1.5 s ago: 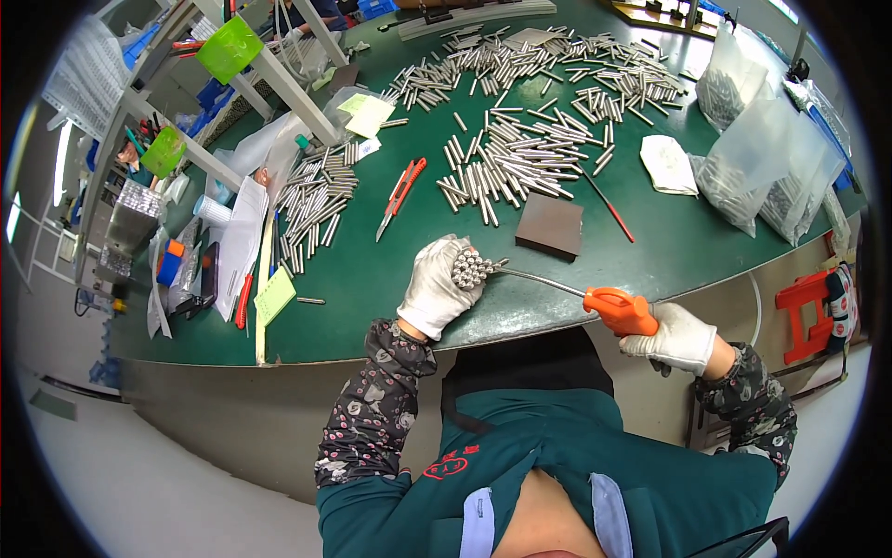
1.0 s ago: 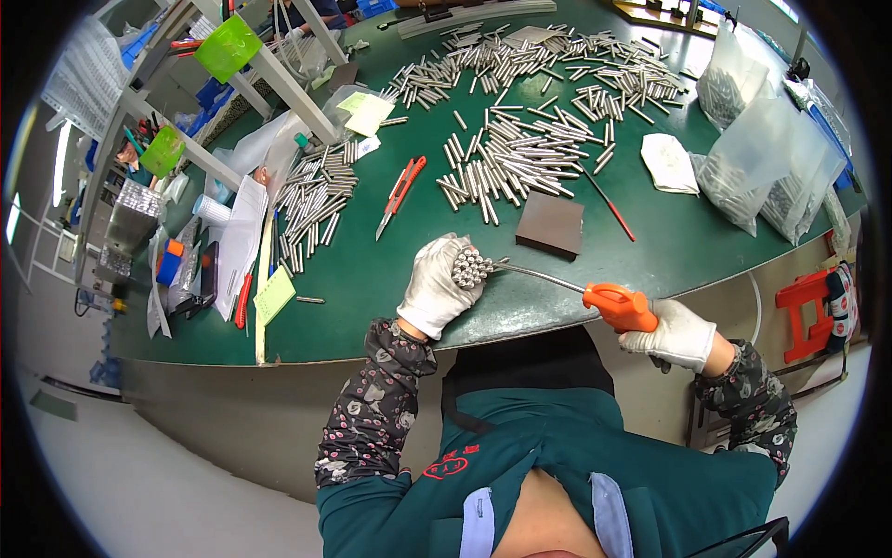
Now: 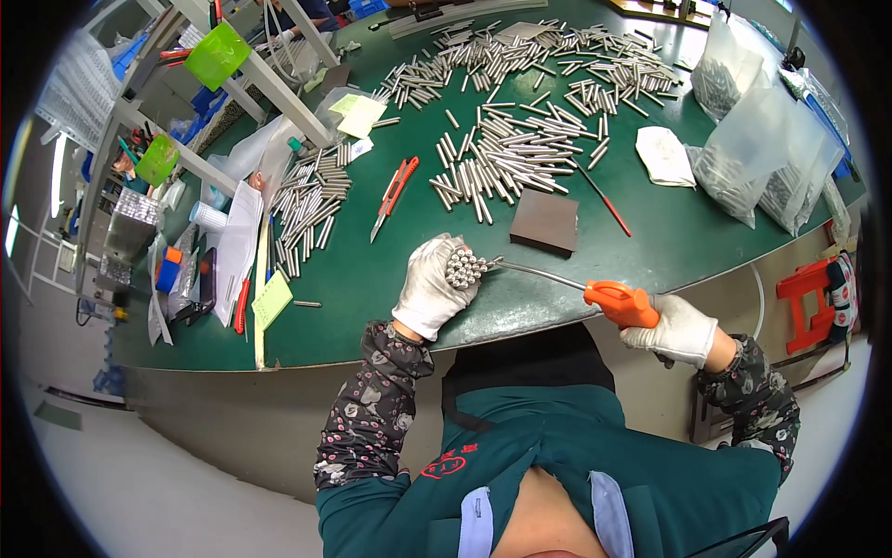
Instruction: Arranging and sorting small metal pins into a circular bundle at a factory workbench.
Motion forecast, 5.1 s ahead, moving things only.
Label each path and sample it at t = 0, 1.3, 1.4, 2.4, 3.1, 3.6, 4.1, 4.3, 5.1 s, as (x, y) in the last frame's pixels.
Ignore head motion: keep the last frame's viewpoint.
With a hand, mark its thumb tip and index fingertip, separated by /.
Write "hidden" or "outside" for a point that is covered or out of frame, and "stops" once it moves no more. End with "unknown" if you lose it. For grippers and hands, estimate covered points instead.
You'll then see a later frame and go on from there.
orange air blow gun: (622, 303) (637, 148) stops
right hand: (623, 342)/(620, 324) (536, 266)/(531, 235) (521, 276)/(518, 244) (469, 264)/(467, 248) (468, 264)/(466, 249) (470, 267)/(465, 249) (470, 268)/(467, 250) (469, 270)/(466, 251) (470, 276)/(466, 253)

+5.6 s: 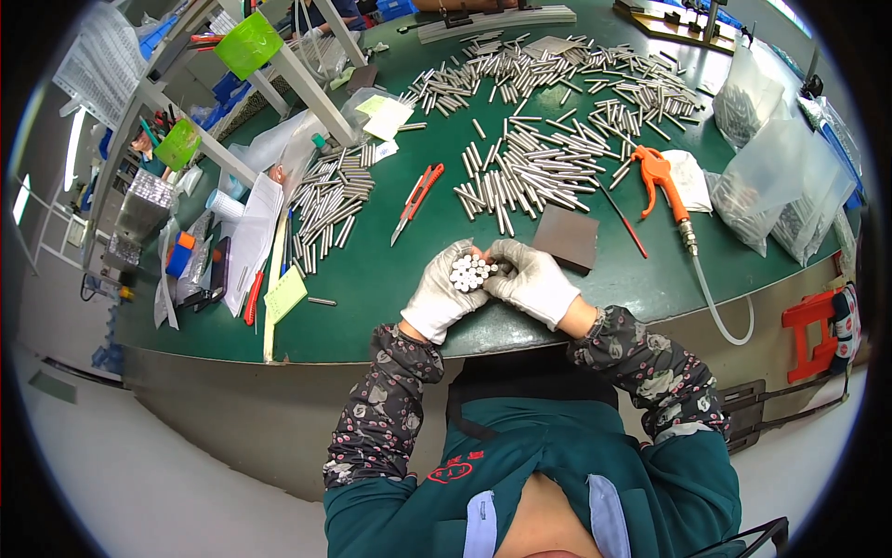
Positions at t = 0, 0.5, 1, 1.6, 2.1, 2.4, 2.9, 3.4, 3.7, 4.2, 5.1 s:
brown sanding block: (566, 237) (543, 238) (493, 274) (517, 231) (520, 229) (547, 209) (562, 241) stops
right hand: (487, 286)/(485, 261) (534, 260)/(539, 212) (510, 304)/(497, 251) (524, 261)/(520, 214) (520, 268)/(515, 223) (540, 252)/(538, 209) (509, 288)/(508, 254) (493, 281)/(491, 262) stops

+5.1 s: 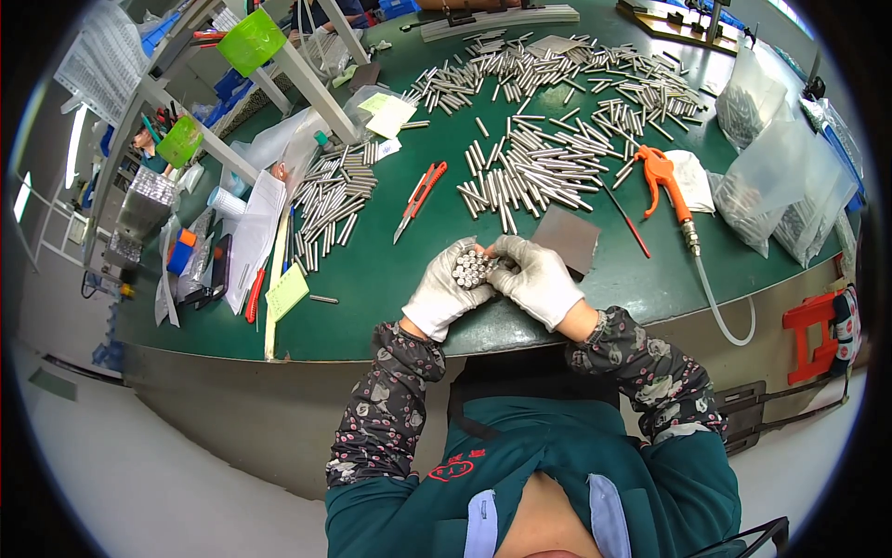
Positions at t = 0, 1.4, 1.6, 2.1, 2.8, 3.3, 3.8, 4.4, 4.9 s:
brown sanding block: (567, 240) (567, 240) (567, 240) (567, 240) (567, 240) (550, 242) (503, 235) (512, 216) (512, 221)

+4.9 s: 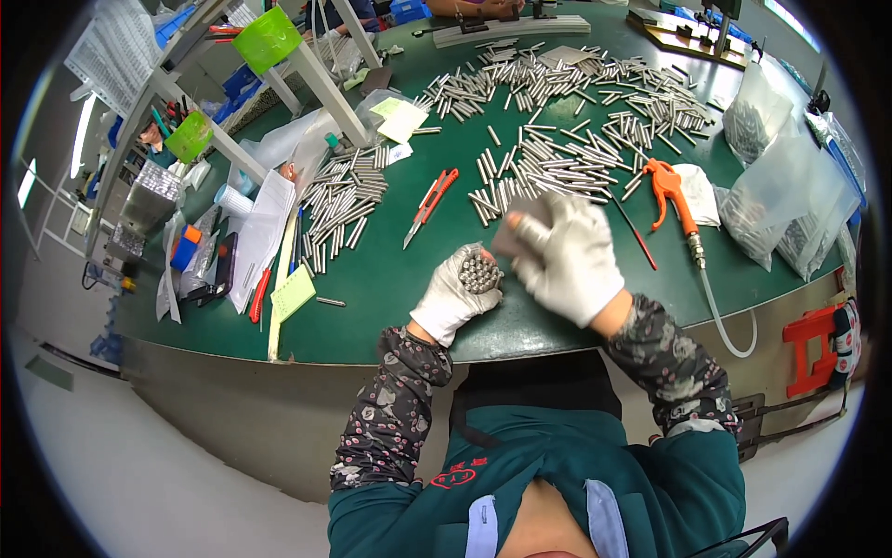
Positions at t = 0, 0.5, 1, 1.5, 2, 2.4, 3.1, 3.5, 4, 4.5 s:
brown sanding block: (523, 230) (517, 237) (508, 252) (543, 213) (530, 218) (500, 246) (550, 255) (565, 251) stops
left hand: (502, 298)/(493, 254) (503, 298)/(487, 246) (501, 294)/(490, 246) (506, 300)/(497, 246) (504, 302)/(498, 255) (502, 300)/(498, 254) (502, 301)/(493, 261) (493, 276)/(479, 227) (481, 314)/(469, 262) (470, 321)/(444, 260)
right hand: (516, 280)/(505, 238) (521, 270)/(516, 232) (519, 282)/(513, 240) (528, 253)/(527, 214) (518, 261)/(515, 221) (512, 266)/(505, 226) (536, 282)/(543, 241) (456, 310)/(477, 251) (438, 310)/(446, 279) (447, 286)/(451, 277)

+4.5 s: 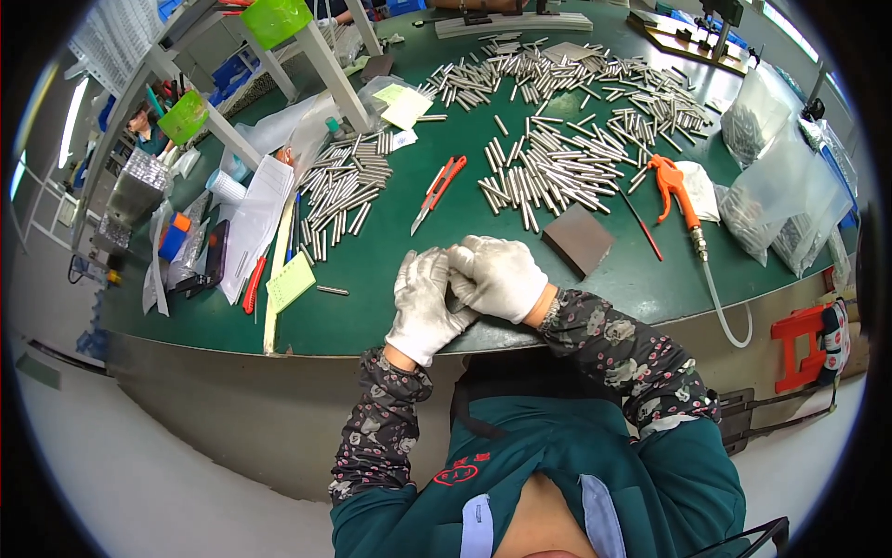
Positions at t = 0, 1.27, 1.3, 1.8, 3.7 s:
left hand: (478, 311)/(453, 248) (401, 265)/(396, 240) (401, 264)/(396, 239) (397, 271)/(395, 247) unknown
right hand: (459, 274)/(462, 265) (556, 359)/(558, 368) stops

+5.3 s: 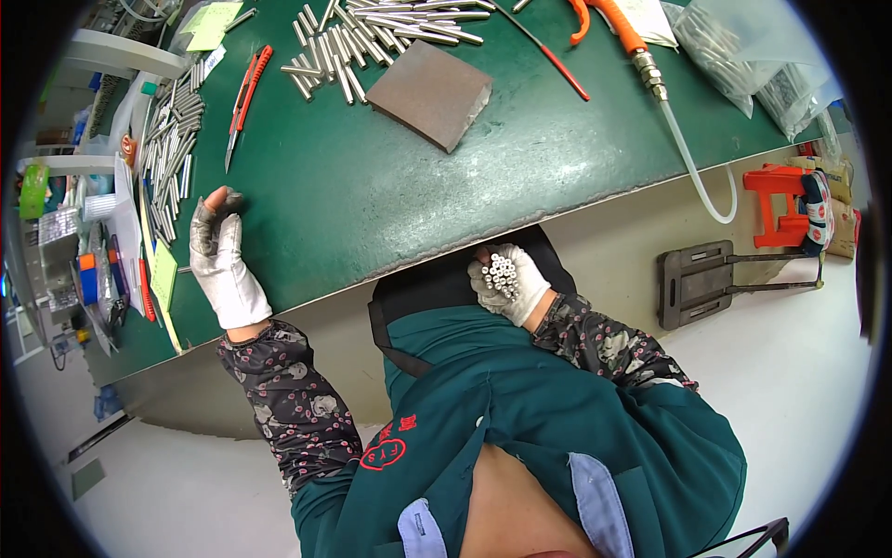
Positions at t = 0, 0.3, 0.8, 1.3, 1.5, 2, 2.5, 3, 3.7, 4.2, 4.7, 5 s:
bundle of metal pins: (502, 275) (515, 304) (494, 155) (521, 162) (540, 291) (493, 278) stops
right hand: (489, 248)/(491, 257) (501, 269)/(500, 284) (508, 131)/(506, 124) (529, 125)/(524, 123) (534, 228)/(523, 238) (488, 251)/(481, 262) (498, 254)/(487, 257) stops

